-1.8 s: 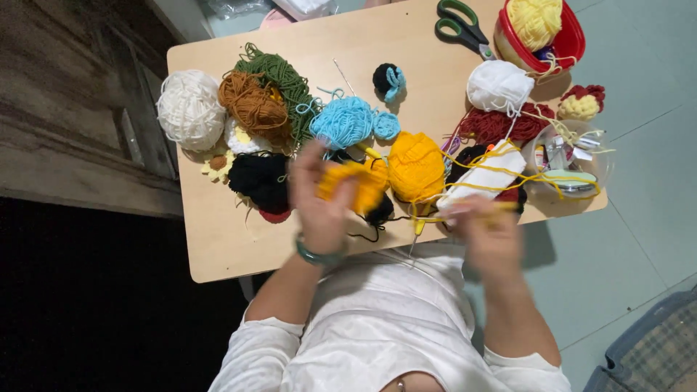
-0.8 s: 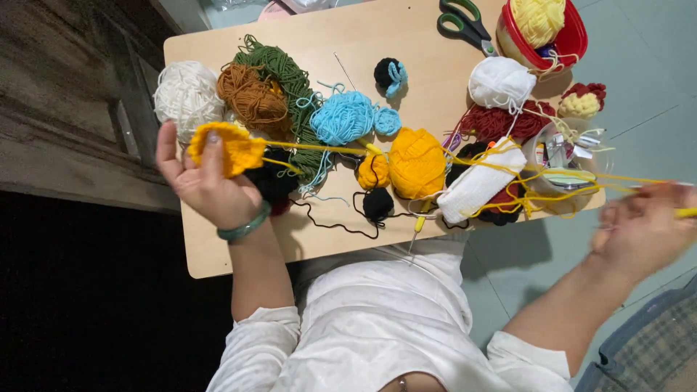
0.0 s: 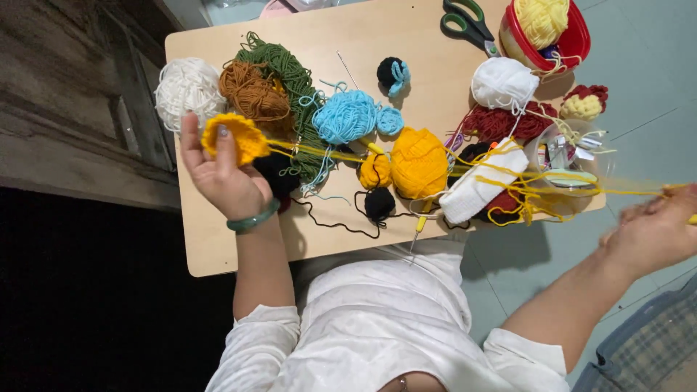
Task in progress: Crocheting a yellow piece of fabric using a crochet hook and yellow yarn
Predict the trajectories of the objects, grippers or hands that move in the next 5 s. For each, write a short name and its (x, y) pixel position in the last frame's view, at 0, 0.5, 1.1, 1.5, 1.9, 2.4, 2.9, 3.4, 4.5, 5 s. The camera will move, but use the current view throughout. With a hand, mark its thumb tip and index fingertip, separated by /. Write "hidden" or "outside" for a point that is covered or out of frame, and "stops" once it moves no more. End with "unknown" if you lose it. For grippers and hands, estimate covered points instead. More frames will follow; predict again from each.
yellow crocheted piece: (234, 139) (384, 185) (380, 184) (305, 147) (383, 182) (355, 162) (409, 202) (323, 165) (370, 178) (398, 194)
yellow-handled crochet hook: (686, 216) (489, 198) (499, 206) (636, 190) (482, 202) (562, 180) (462, 198) (691, 211) (516, 191) (512, 197)
loose yellow yarn: (525, 189) (529, 197) (531, 196) (528, 198) (527, 195) (508, 195) (535, 192) (532, 191) (506, 172) (531, 182)
left hand: (223, 130)/(188, 120) (392, 180)/(392, 165) (390, 176)/(381, 161) (298, 137)/(287, 137) (382, 175)/(374, 171) (348, 154)/(334, 151) (416, 201)/(414, 176) (329, 154)/(312, 137) (371, 170)/(365, 158) (399, 190)/(386, 159)
right hand: (690, 186)/(666, 199) (458, 195)/(454, 205) (466, 203)/(463, 207) (613, 166)/(628, 156) (459, 197)/(444, 208) (537, 169)/(580, 150) (436, 188)/(435, 196) (682, 182)/(660, 199) (484, 182)/(522, 142) (489, 179)/(472, 191)

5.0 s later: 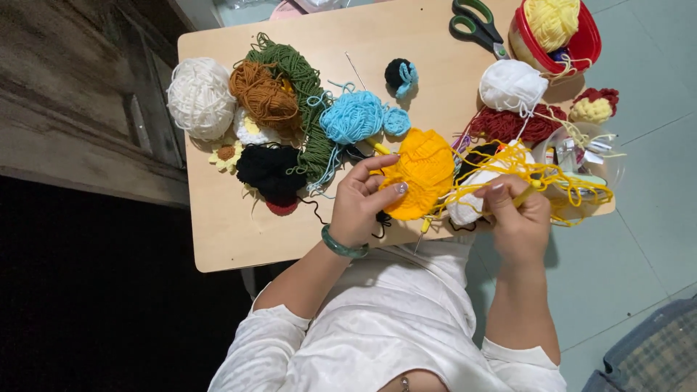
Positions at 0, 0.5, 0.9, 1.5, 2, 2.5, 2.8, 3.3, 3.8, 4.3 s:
yellow crocheted piece: (405, 193) (262, 147) (407, 188) (311, 153) (397, 192) (355, 167) (397, 194) (353, 165) (371, 171) (387, 179)
yellow-handled crochet hook: (521, 198) (482, 197) (453, 196) outside (452, 199) (575, 167) (468, 200) (556, 177) (513, 201) (468, 193)
loose yellow yarn: (540, 183) (545, 185) (545, 185) (534, 182) (539, 183) (517, 176) (533, 181) (518, 171) (532, 175) (534, 184)
left hand: (406, 189)/(394, 158) (252, 140)/(216, 122) (401, 185)/(386, 156) (314, 146)/(284, 107) (403, 189)/(385, 141) (361, 161)/(328, 121) (402, 191)/(382, 144) (357, 160)/(330, 128) (377, 166)/(348, 129) (393, 177)/(366, 142)
right hand: (498, 180)/(480, 192) (689, 179)/(672, 200) (431, 200)/(423, 165) outside/(674, 206) (425, 192)/(423, 197) (541, 155)/(588, 135) (435, 200)/(432, 212) (522, 161)/(570, 133) (481, 190)/(475, 198) (438, 193)/(456, 146)

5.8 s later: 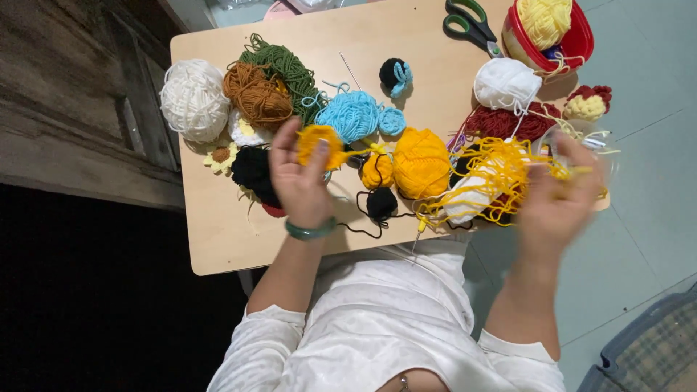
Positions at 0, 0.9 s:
yellow-handled crochet hook: (570, 171) (661, 189)
loose yellow yarn: (502, 177) (516, 182)
left hand: (325, 143)/(295, 121) (325, 147)/(321, 140)
right hand: (539, 159)/(562, 140) (632, 156)/(624, 169)

